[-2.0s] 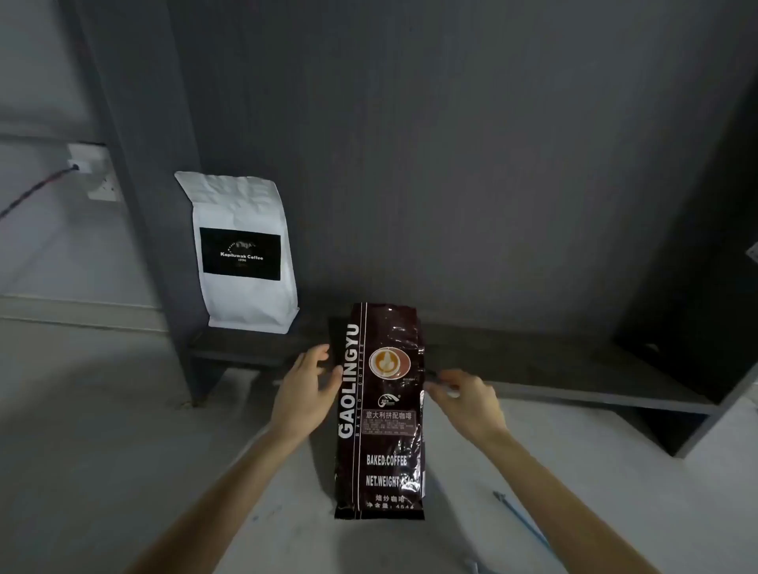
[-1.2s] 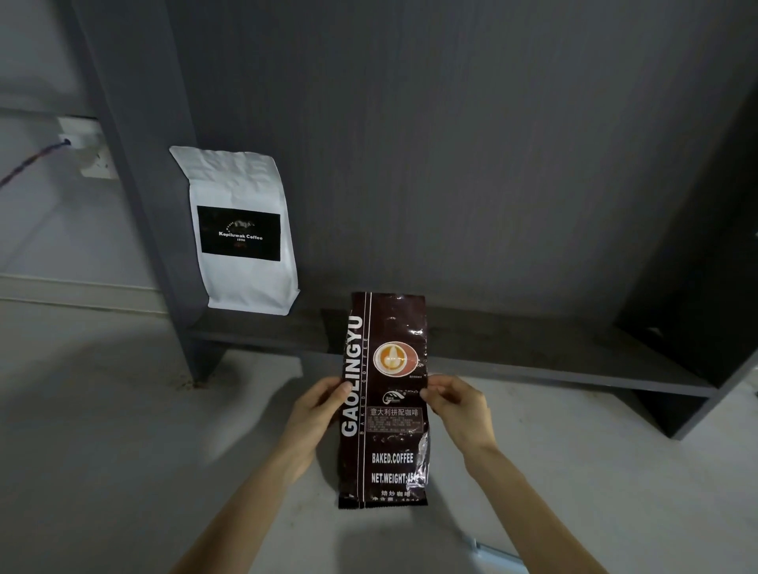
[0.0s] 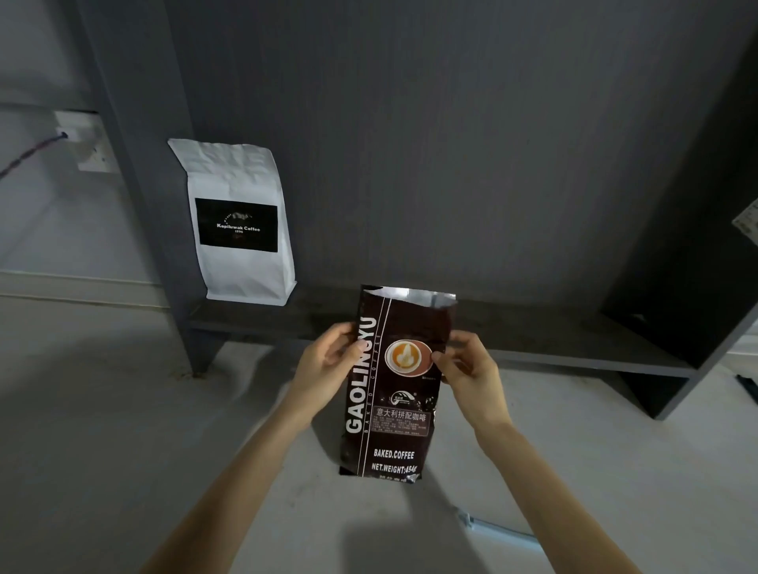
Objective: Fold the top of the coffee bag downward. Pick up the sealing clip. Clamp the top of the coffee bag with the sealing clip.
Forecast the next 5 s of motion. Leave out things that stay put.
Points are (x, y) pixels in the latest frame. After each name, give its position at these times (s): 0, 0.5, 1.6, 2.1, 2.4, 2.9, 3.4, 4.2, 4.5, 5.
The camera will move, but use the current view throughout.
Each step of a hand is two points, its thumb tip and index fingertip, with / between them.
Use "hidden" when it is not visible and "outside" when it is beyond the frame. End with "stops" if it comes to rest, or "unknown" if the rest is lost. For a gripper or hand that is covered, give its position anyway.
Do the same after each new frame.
dark brown coffee bag: (393, 394) (388, 411) (390, 411) (395, 411) (398, 413) stops
light blue sealing clip: (514, 534) (514, 534) (514, 534) (514, 534) (514, 534) (537, 526) (543, 540) (535, 415) (477, 374) (430, 374)
left hand: (367, 344)/(373, 333) (347, 348)/(371, 349) (370, 376)/(377, 368) (377, 369)/(382, 367) (380, 370)/(385, 370) (383, 372)/(386, 371) (379, 372)/(383, 368) (376, 373)/(381, 365) (374, 377)/(381, 370) (375, 381)/(381, 372)
right hand: (434, 351)/(436, 338) (448, 352)/(432, 354) (428, 368)/(428, 369) (487, 432)/(483, 409) (497, 503)/(505, 459) (503, 540)/(503, 492) (525, 552)/(538, 534) (519, 416)/(522, 416) (474, 378)/(477, 378) (438, 377)/(452, 357)

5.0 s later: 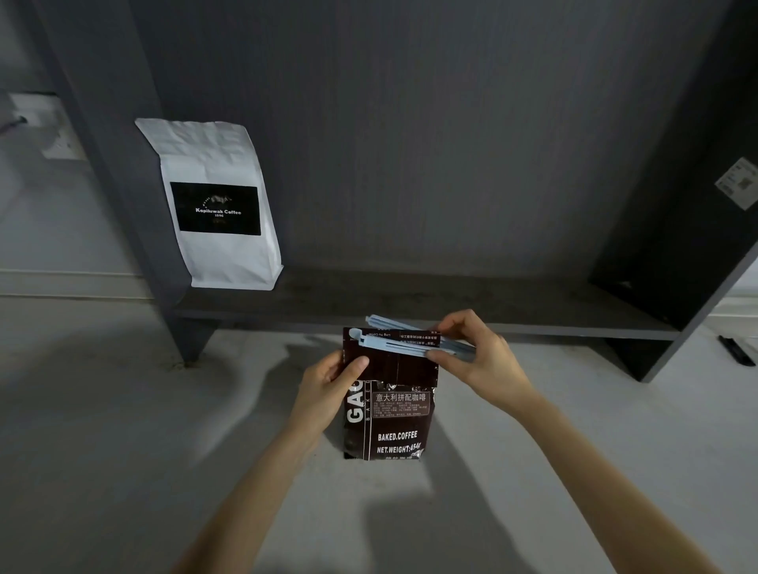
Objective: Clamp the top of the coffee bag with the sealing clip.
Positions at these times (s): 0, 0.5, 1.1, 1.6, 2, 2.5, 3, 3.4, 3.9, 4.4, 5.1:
light blue sealing clip: (412, 341) (395, 348) (382, 344) (381, 347) (382, 347) (383, 348) (383, 351) (380, 348) (379, 348) (373, 352) (376, 354)
left hand: (366, 359)/(372, 350) (366, 360)/(372, 352) (367, 362)/(371, 351) (367, 364)/(373, 351) (370, 362)/(373, 348) (351, 350)/(365, 343) (353, 351)/(364, 342) (354, 348)/(365, 339) (354, 350)/(367, 340) (349, 347)/(360, 341) (355, 349)/(358, 354)
right hand: (428, 351)/(441, 331) (420, 350)/(429, 325) (409, 346)/(420, 330) (408, 344)/(422, 317) (409, 344)/(424, 321) (411, 347)/(426, 330) (410, 350)/(422, 336) (366, 348)/(368, 321) (366, 346)/(368, 327) (359, 346)/(363, 330) (364, 348)/(365, 335)

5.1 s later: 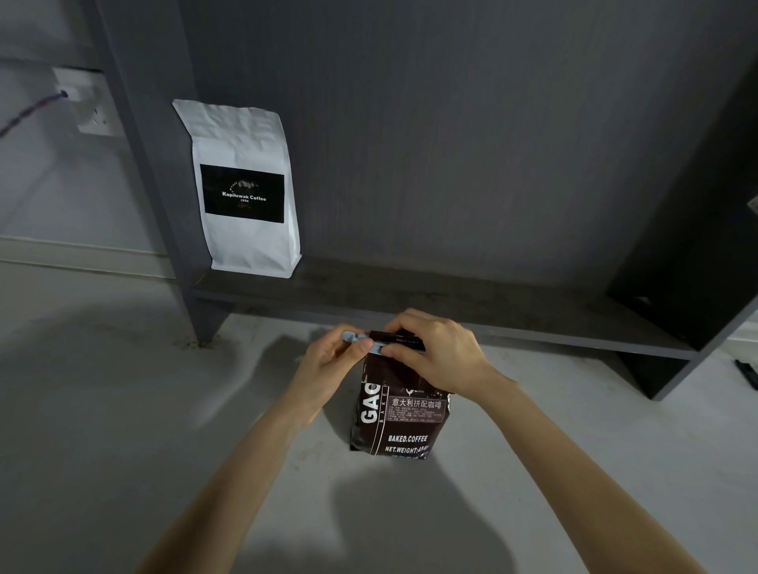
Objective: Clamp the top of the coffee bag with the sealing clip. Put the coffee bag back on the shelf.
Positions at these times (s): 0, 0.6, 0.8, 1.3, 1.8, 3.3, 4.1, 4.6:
dark brown coffee bag: (403, 396) (403, 388) (403, 386) (404, 392) (379, 332) (332, 229) stops
light blue sealing clip: (398, 346) (404, 339) (403, 337) (404, 346) (380, 273) (338, 178) stops
left hand: (372, 341)/(374, 347) (372, 353)/(379, 335) (374, 362)/(380, 343) (386, 413)/(380, 387) (360, 362)/(351, 321) (312, 255)/(302, 239) (312, 268)/(300, 242) (305, 267)/(294, 243)
right hand: (381, 341)/(382, 329) (439, 353)/(443, 336) (450, 362)/(446, 353) (418, 435)/(431, 393) (393, 368)/(412, 322) (350, 269)/(370, 234) (359, 262)/(378, 234) (378, 285)/(397, 254)

